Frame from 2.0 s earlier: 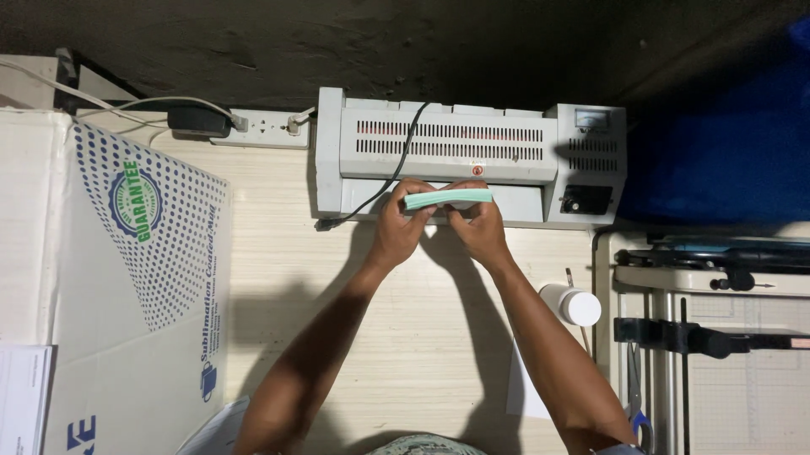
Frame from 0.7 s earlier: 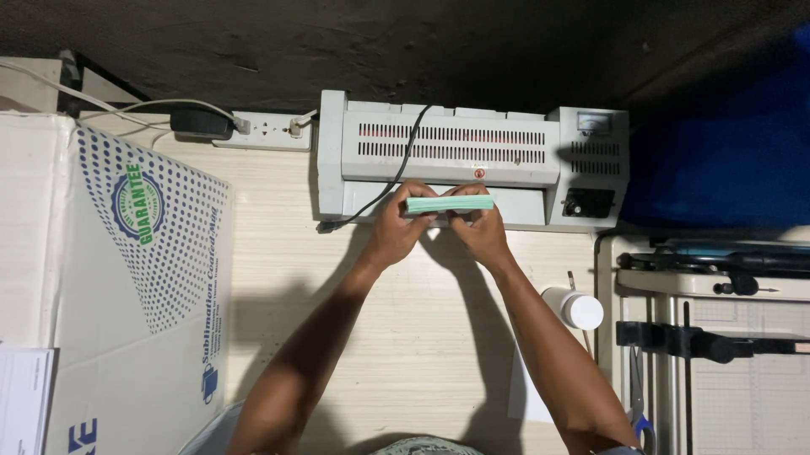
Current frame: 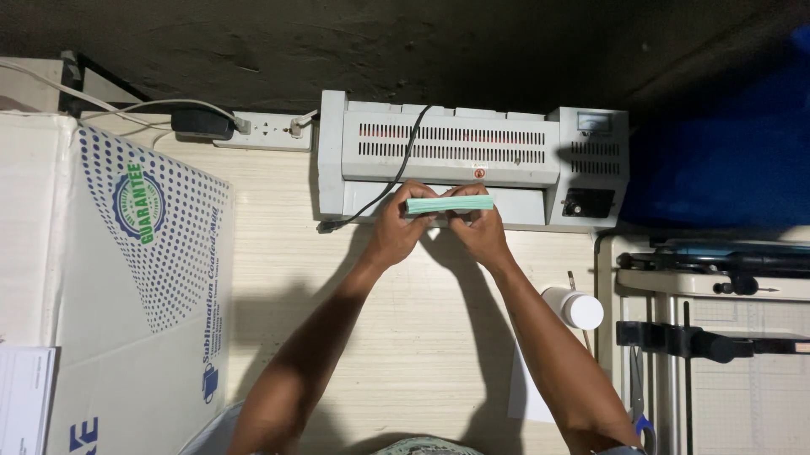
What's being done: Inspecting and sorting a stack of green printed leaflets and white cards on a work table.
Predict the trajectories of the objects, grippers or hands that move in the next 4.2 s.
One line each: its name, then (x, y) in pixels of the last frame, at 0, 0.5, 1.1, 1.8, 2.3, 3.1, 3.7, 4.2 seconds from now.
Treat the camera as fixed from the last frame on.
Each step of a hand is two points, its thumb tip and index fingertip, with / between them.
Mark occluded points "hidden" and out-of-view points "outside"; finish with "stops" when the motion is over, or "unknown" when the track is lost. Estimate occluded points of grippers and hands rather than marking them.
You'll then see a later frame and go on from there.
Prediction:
stack of green and white printed forms: (449, 205) (447, 205) (442, 205) (449, 205) (448, 207) (451, 199) (451, 201) (435, 246)
left hand: (438, 215)/(434, 201) (435, 216)/(432, 203) (410, 215)/(410, 197) (422, 210)/(421, 197) (422, 211)/(420, 199) (429, 200)/(382, 150) (426, 207)/(424, 194) (413, 250)/(414, 239)
right hand: (448, 216)/(455, 200) (452, 219)/(458, 202) (473, 215)/(473, 200) (464, 214)/(467, 198) (465, 212)/(469, 202) (472, 216)/(463, 199) (447, 212)/(451, 197) (442, 260)/(438, 241)

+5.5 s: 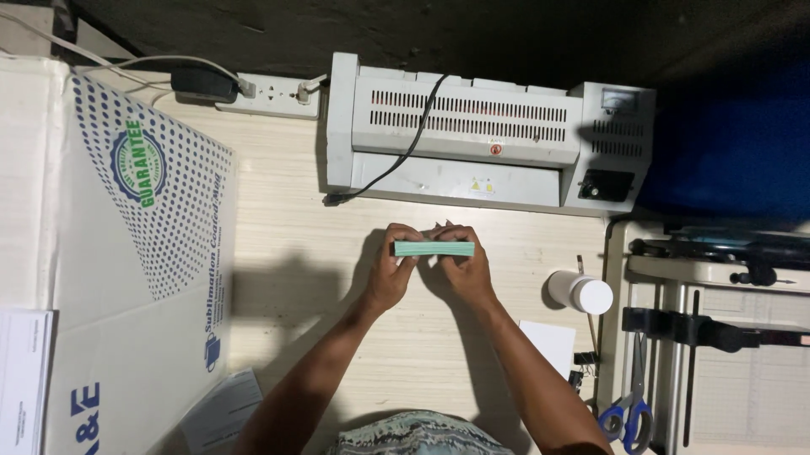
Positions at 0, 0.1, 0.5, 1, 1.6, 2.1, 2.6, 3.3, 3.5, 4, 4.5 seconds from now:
left hand: (417, 251)/(416, 240) (417, 251)/(416, 240) (418, 250)/(415, 241) (416, 248)/(412, 241) (411, 251)/(406, 238) (400, 252)/(401, 237) (402, 250)/(403, 240) (401, 251)/(401, 241) (400, 252)/(401, 243) (398, 253)/(403, 241) (398, 246)/(405, 235)

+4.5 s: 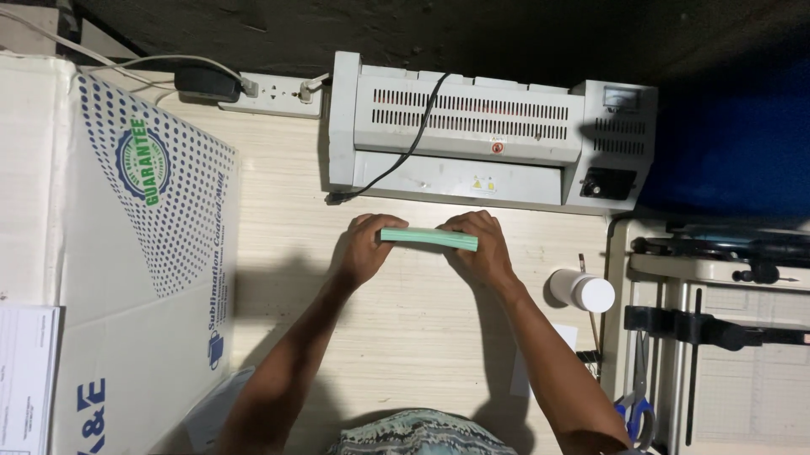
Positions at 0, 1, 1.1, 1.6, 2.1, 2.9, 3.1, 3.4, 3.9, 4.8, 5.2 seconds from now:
stack of green and white printed forms: (428, 238) (430, 236) (430, 236) (431, 235) (428, 206) (427, 231) stops
left hand: (396, 238)/(403, 227) (398, 235)/(402, 229) (398, 236)/(402, 228) (399, 235)/(402, 227) (418, 236)/(419, 220) (404, 236)/(404, 225) (406, 233)/(406, 223) (404, 235)/(405, 225) (404, 235)/(407, 225) (405, 234)/(405, 223) (407, 237)/(403, 230)

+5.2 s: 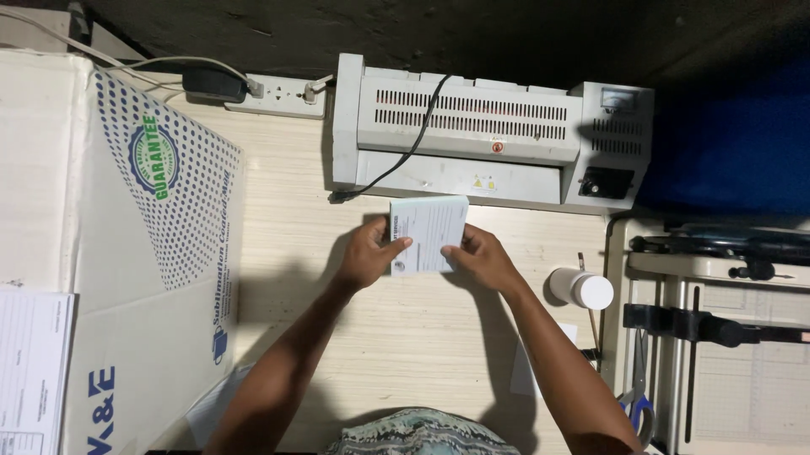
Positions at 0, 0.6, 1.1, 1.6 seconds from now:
stack of green and white printed forms: (427, 235) (440, 258) stops
left hand: (408, 242)/(404, 236) (421, 260)/(423, 251) (404, 237)/(412, 240) (404, 241)/(417, 239)
right hand: (445, 249)/(442, 235) (458, 264)/(444, 253) (455, 266)/(445, 256) (461, 275)/(454, 262)

